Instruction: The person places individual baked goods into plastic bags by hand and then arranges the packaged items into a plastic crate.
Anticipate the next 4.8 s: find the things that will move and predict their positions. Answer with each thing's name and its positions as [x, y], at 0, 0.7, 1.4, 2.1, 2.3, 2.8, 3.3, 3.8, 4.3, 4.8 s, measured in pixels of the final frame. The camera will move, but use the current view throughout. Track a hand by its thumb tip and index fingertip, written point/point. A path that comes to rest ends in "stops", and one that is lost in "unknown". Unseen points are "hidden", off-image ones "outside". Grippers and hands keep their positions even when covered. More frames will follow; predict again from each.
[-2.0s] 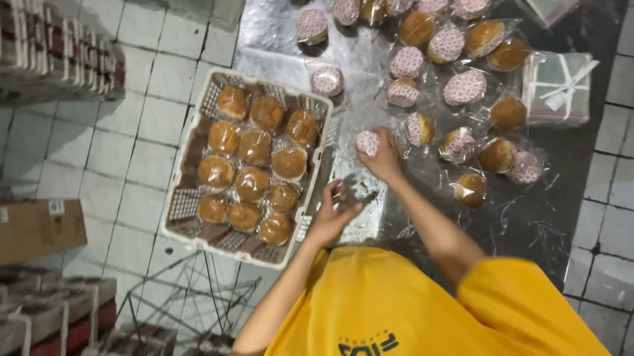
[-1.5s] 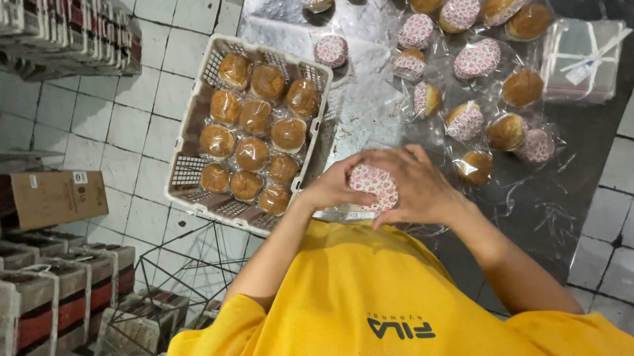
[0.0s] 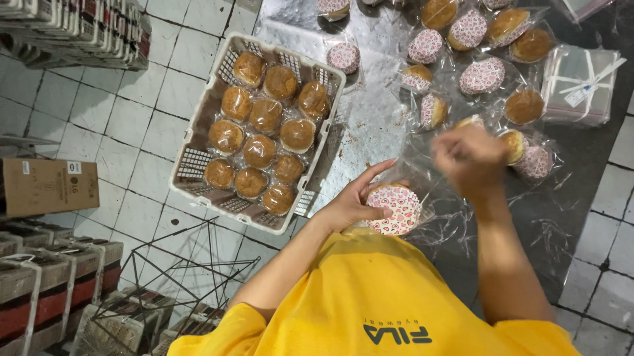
bagged bun in floral paper cup: [393, 209] [408, 214] [428, 217] [432, 194] [430, 197] [421, 189] [415, 153] [425, 180] [406, 192] [386, 181]
left hand: [391, 216]/[394, 155] [404, 216]/[409, 161] [426, 220]/[432, 165] [430, 190]/[431, 144] [424, 194]/[422, 144] [414, 186]/[422, 140] [420, 171]/[404, 124] [413, 138]/[413, 137] [387, 144]/[390, 149] [370, 186]/[365, 184]
right hand: [436, 144]/[436, 144] [445, 154]/[444, 152] [483, 148]/[485, 141] [440, 152]/[442, 146] [436, 149]/[438, 147] [545, 129]/[541, 133] [409, 181]/[430, 151] [430, 185]/[432, 150] [443, 157]/[448, 157] [398, 191]/[401, 192]

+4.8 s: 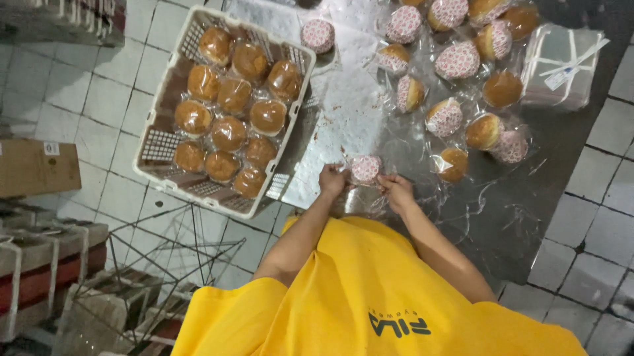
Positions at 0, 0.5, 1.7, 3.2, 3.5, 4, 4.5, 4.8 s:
bagged bun in floral paper cup: [365, 168] [342, 144] [255, 150] [261, 150] stops
bagged bun in floral paper cup: [451, 164] [451, 164] [451, 164] [380, 170] [346, 172] [358, 177] [340, 175] [346, 180]
left hand: [349, 173]/[344, 171] [328, 147]/[321, 137] [220, 145]/[224, 128] [393, 159]/[396, 154] [359, 157]/[363, 155] [377, 169]/[381, 157] [354, 163]/[354, 151] [363, 168]/[363, 156]
right hand: [378, 179]/[381, 180] [389, 161]/[390, 164] [238, 157]/[241, 140] [428, 172]/[424, 173] [428, 231]/[424, 216] [540, 245]/[566, 248] [355, 206]/[359, 194] [467, 197]/[461, 180]

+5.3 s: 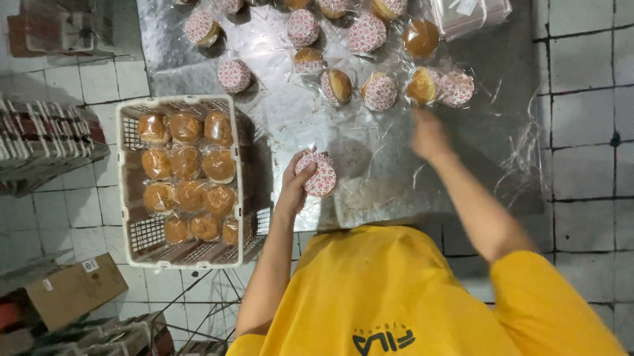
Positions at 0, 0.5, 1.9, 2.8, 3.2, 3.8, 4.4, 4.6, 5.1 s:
bagged bun in floral paper cup: [316, 174] [309, 183] [293, 210] [319, 196] [330, 162] [255, 163] stops
bagged bun in floral paper cup: [336, 86] [336, 86] [336, 86] [336, 86] [336, 86] [337, 84] [326, 130] [330, 146] [312, 164]
left hand: [314, 165]/[312, 150] [307, 174]/[306, 160] [312, 198]/[300, 154] [306, 151]/[313, 151] [322, 163]/[319, 162] [304, 187]/[310, 190] [314, 135]/[320, 132] [325, 161]/[305, 129] [266, 160]/[280, 151]
right hand: [416, 137]/[414, 111] [457, 169]/[456, 144] [397, 118]/[398, 119] [331, 186]/[328, 164] [356, 151]/[363, 151] [318, 114]/[333, 99] [332, 144]/[332, 121] [379, 147]/[348, 119] [315, 153]/[315, 154]

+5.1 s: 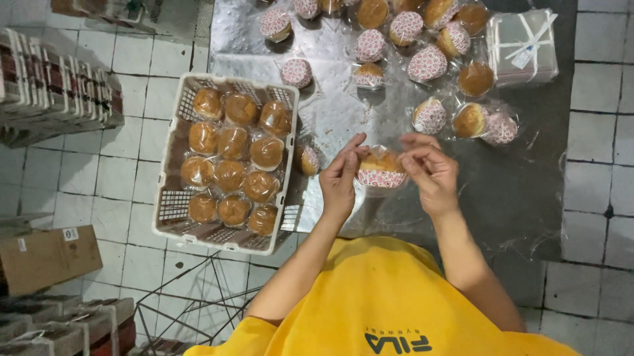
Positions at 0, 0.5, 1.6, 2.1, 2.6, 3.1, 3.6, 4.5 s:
bagged bun in floral paper cup: [381, 169] [379, 191] [375, 193] [408, 183] [426, 205] [417, 177] [419, 184] [445, 163]
bagged bun in floral paper cup: hidden hidden [354, 149] [354, 149] [354, 149] [354, 149] [354, 149] [375, 181]
left hand: [354, 154]/[368, 149] [382, 207]/[367, 153] [368, 194]/[351, 155] [381, 188]/[366, 134] [402, 169]/[396, 167] [390, 163]/[388, 161] [397, 192]/[392, 188] [365, 155]/[372, 168]
right hand: [406, 156]/[402, 158] [411, 150]/[414, 150] [440, 182]/[447, 170] [409, 187]/[402, 164] [445, 162]/[447, 165] [442, 162]/[447, 162] [426, 184]/[421, 190] [384, 205]/[380, 161]

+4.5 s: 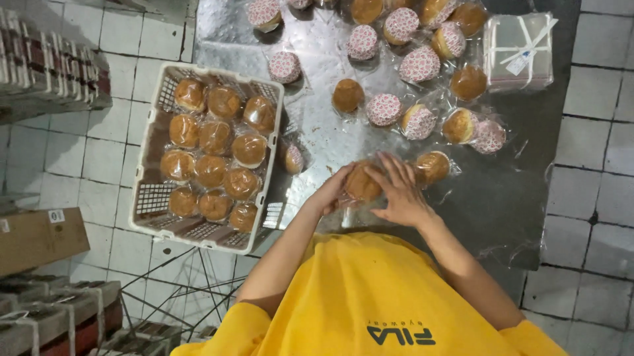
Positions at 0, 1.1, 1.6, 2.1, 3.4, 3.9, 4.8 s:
bagged bun in floral paper cup: [432, 167] [432, 167] [432, 167] [432, 167] [432, 167] [435, 163] [457, 168]
bagged bun in floral paper cup: [364, 182] [352, 207] [365, 217] [329, 194] [349, 192] [334, 156] [325, 157]
bagged bun in floral paper cup: [418, 122] [418, 122] [418, 122] [418, 122] [418, 122] [418, 122] [394, 168]
left hand: [354, 156]/[362, 168] [351, 212]/[345, 153] [362, 228]/[360, 164] [336, 196]/[320, 161] [338, 193]/[332, 194] [335, 179]/[344, 158] [359, 159]/[374, 175]
right hand: [371, 207]/[368, 164] [361, 162]/[363, 155] [376, 154]/[378, 154] [422, 204]/[419, 199] [360, 199]/[361, 199] [409, 195]/[409, 187] [385, 183]/[400, 157]

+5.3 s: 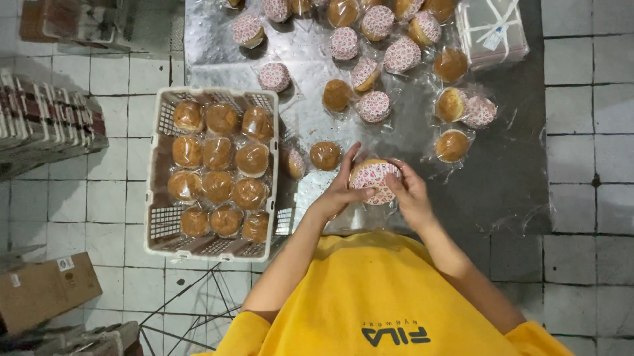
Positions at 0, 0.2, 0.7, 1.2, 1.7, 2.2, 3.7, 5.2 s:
bagged bun in floral paper cup: [375, 181] [366, 178] [368, 194] [393, 205] [403, 202] [378, 192] [378, 191] hidden
bagged bun in floral paper cup: [373, 106] [373, 106] [373, 106] [373, 106] [373, 106] [373, 106] [373, 106] [376, 161]
left hand: [374, 193]/[359, 145] [370, 192]/[365, 158] [370, 196]/[365, 160] [396, 208]/[388, 158] [404, 202]/[397, 158] [379, 191]/[371, 155] [360, 147]/[364, 147] [387, 165]/[363, 145]
right hand: [389, 176]/[387, 160] [382, 171]/[379, 156] [372, 163]/[374, 158] [407, 140]/[408, 138] [404, 156]/[402, 156] [485, 154]/[492, 157] [398, 151]/[404, 153] [397, 164]/[394, 164]

